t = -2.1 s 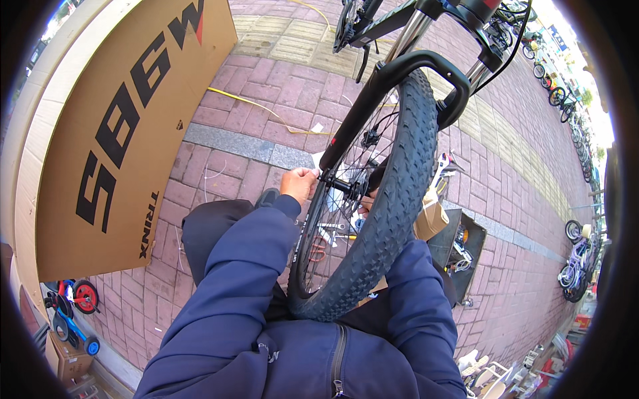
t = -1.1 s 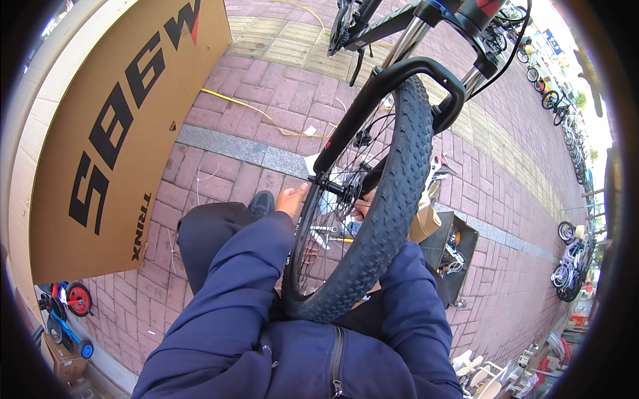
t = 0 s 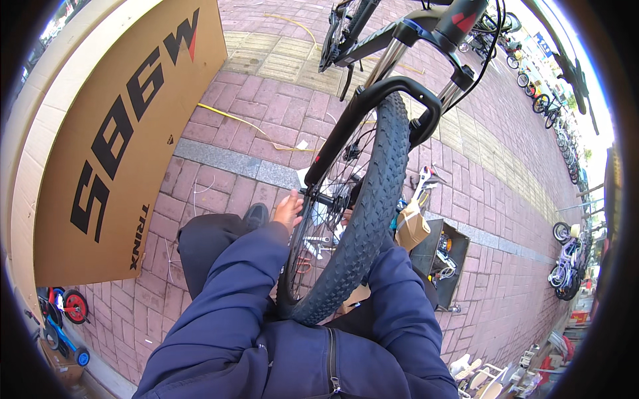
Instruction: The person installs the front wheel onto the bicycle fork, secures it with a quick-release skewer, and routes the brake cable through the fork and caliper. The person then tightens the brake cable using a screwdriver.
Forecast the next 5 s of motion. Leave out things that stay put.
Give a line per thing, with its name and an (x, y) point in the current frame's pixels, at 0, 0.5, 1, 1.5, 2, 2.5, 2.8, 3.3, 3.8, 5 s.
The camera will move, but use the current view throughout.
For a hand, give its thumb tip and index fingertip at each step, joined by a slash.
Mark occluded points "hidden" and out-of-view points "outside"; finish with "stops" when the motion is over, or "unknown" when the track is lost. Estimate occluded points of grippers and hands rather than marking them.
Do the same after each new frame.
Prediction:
front bicycle wheel with knobby tire: (351, 212) (349, 212) (348, 202) (315, 200) (338, 202) (327, 199) (303, 198) (323, 200) (323, 201) (316, 201)
black bicycle suspension fork: (399, 84) (395, 83) (388, 84) (344, 61) (364, 60) (352, 59) (334, 58) (347, 61) stops
black quick-release skewer: (304, 193) (303, 191) (302, 192) (336, 204) (293, 191) (289, 190) (336, 200) (290, 191) (290, 191) (343, 199)
left hand: (295, 190)/(299, 195) (296, 190)/(297, 194) (358, 130)/(351, 121) (316, 121)/(312, 118) (323, 140)/(319, 133) (307, 173)/(298, 175) stops
right hand: (353, 210)/(347, 202) (350, 215)/(346, 211) (345, 210)/(344, 211) (334, 210)/(335, 208) (342, 190)/(345, 184) (336, 199)/(340, 194) (339, 199)/(338, 200) (343, 204)/(339, 207) (347, 204)/(343, 205) (345, 187)/(341, 195)

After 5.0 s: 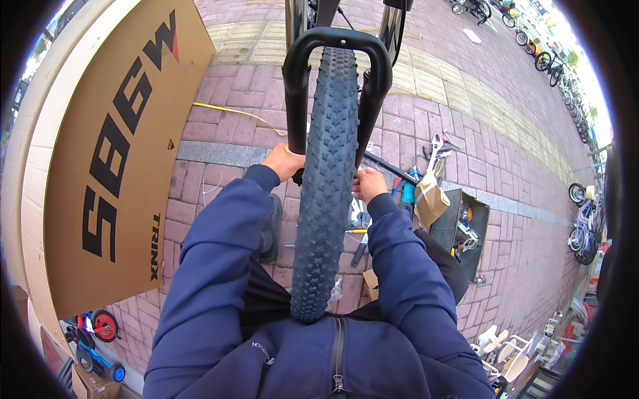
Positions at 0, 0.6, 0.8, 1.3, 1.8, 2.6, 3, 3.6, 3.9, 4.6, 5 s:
black quick-release skewer: (355, 180) (300, 178) (298, 178) (301, 178) (298, 179) (355, 189) stops
right hand: (356, 166)/(353, 175) (357, 180)/(353, 191) (359, 182)/(358, 192) (360, 182)/(363, 192) (349, 184)/(347, 189) (352, 189)/(353, 198) (356, 190)/(356, 200) (356, 188)/(355, 199) (358, 179)/(355, 188) (359, 181)/(358, 191) (362, 181)/(361, 194)

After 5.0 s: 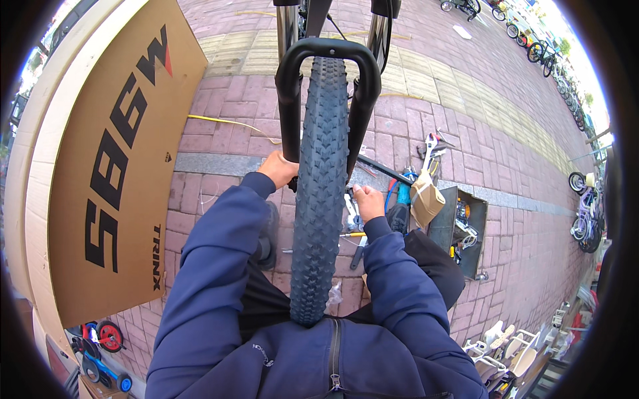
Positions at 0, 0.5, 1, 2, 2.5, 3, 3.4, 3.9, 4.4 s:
front bicycle wheel with knobby tire: (321, 192) (329, 187) (322, 191) (339, 193) (324, 195) (324, 195) (320, 195) (313, 194) (305, 193)
black quick-release skewer: (350, 191) (297, 187) (294, 189) (294, 189) (294, 189) (355, 196) (348, 194) (342, 192) (335, 196)
left hand: (304, 166)/(300, 165) (295, 105)/(304, 121) (303, 102)/(303, 121) (313, 104)/(307, 102) (304, 103)/(301, 104) (306, 104)/(301, 103) (298, 103)/(292, 101) (299, 102)/(295, 97) (296, 106)/(286, 97)
right hand: (355, 185)/(355, 198) (360, 168)/(363, 182) (298, 179)/(345, 101) (373, 88)/(372, 86) (378, 121)/(365, 112) (366, 161)/(341, 163) (363, 156)/(337, 156) (354, 165)/(337, 168) (334, 190)/(331, 193)

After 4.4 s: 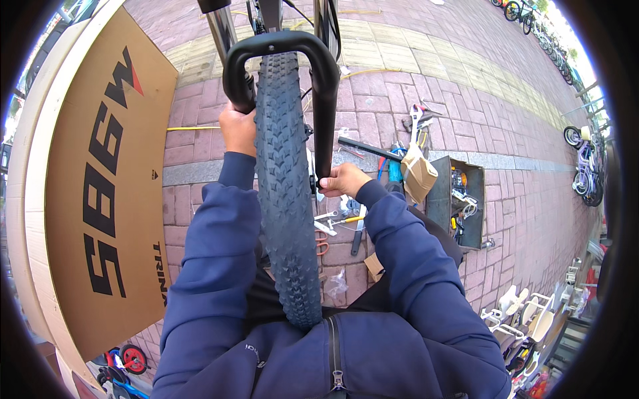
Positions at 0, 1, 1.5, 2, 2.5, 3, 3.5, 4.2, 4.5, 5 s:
front bicycle wheel with knobby tire: (287, 190) (311, 191) (317, 193) (302, 189) (285, 186) (288, 186) (280, 186) stops
black bicycle suspension fork: (279, 43) (308, 25) (321, 26) (295, 31) (282, 32) (285, 28) (279, 27) stops
black quick-release skewer: (321, 186) (254, 203) (306, 187) (331, 179) (319, 180) stops
left hand: (262, 103)/(250, 96) (279, 94)/(276, 94) (289, 94)/(285, 94) (268, 93)/(267, 91) (264, 95)/(260, 87) (265, 96)/(261, 85) (260, 96)/(255, 86) (271, 165)/(269, 159) stops
right hand: (319, 180)/(317, 183) (287, 255)/(320, 160) (306, 264)/(330, 177) (322, 178)/(334, 181) (323, 175)/(332, 175) (334, 175)/(337, 168) (332, 178)/(326, 175) (323, 157)/(319, 146) (329, 180)/(325, 174) (326, 182)/(321, 175)

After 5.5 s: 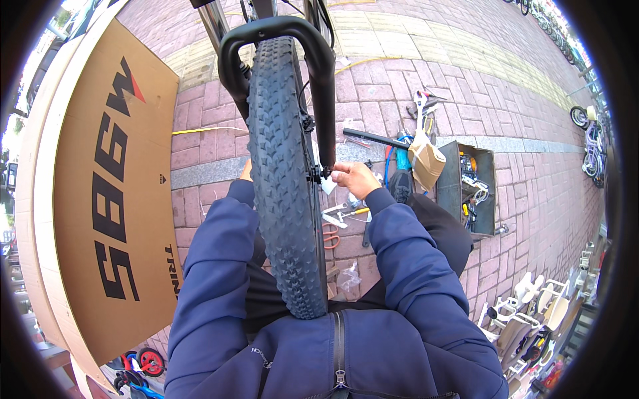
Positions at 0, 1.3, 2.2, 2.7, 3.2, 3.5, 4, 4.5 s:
front bicycle wheel with knobby tire: (284, 180) (284, 178) (303, 180) (302, 181) (303, 179) (285, 181) (283, 183) (306, 175)
black bicycle suspension fork: (275, 28) (272, 33) (282, 33) (282, 48) (279, 35) (268, 34) (264, 34) (273, 31)
black quick-release skewer: (329, 173) (337, 172) (345, 172) (341, 174) (330, 175) (323, 176) (320, 173) hidden
left hand: (272, 161)/(270, 152) (247, 93)/(252, 78) (258, 88)/(259, 80) (258, 89)/(257, 85) (255, 89)/(254, 80) (250, 86)/(246, 80) (241, 87)/(239, 81) (256, 89)/(253, 82)
right hand: (332, 175)/(329, 171) (350, 154)/(340, 158) (357, 137)/(342, 148) (347, 135)/(326, 143) (342, 136)/(323, 141) (341, 135)/(322, 151) (336, 137)/(324, 150) (351, 185)/(325, 163)

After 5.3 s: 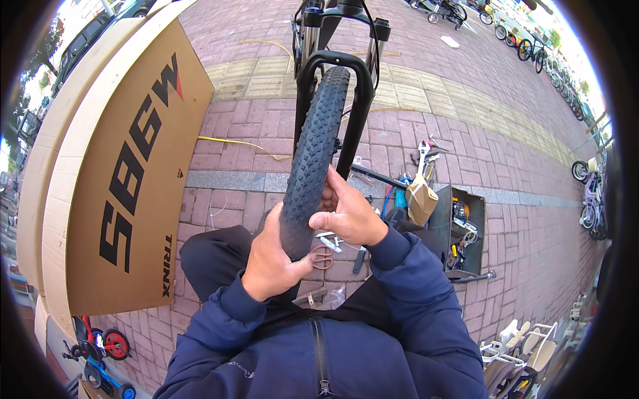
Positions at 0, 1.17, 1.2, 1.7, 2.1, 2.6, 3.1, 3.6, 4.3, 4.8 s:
front bicycle wheel with knobby tire: (312, 165) (294, 148) (294, 147) (284, 146) stops
black bicycle suspension fork: (337, 60) (322, 84) (321, 84) (311, 83) stops
black disc brake caliper with cable: hidden (347, 149) (346, 149) (345, 184) (320, 180) (317, 184) (313, 184) (329, 179) (343, 186) (329, 171)
dark-handled screwdriver: hidden hidden hidden hidden hidden hidden hidden hidden (379, 197) (341, 159)
left hand: (311, 255)/(286, 199) (195, 138)/(186, 119) (196, 136)/(184, 117) (338, 202)/(332, 174) (335, 189)/(332, 181) (330, 193)/(327, 179) (325, 189)/(317, 176) (340, 183)/(327, 172) (341, 202)/(357, 189) (330, 177)/(343, 174)
right hand: (307, 222)/(313, 157) (351, 133)/(356, 130) (352, 132)/(355, 132) (352, 144)/(350, 154) (459, 144)/(452, 145) (428, 200)/(440, 197) (428, 186)/(432, 191) (427, 193)/(427, 197) (394, 179)/(393, 181) (408, 296)/(435, 279)

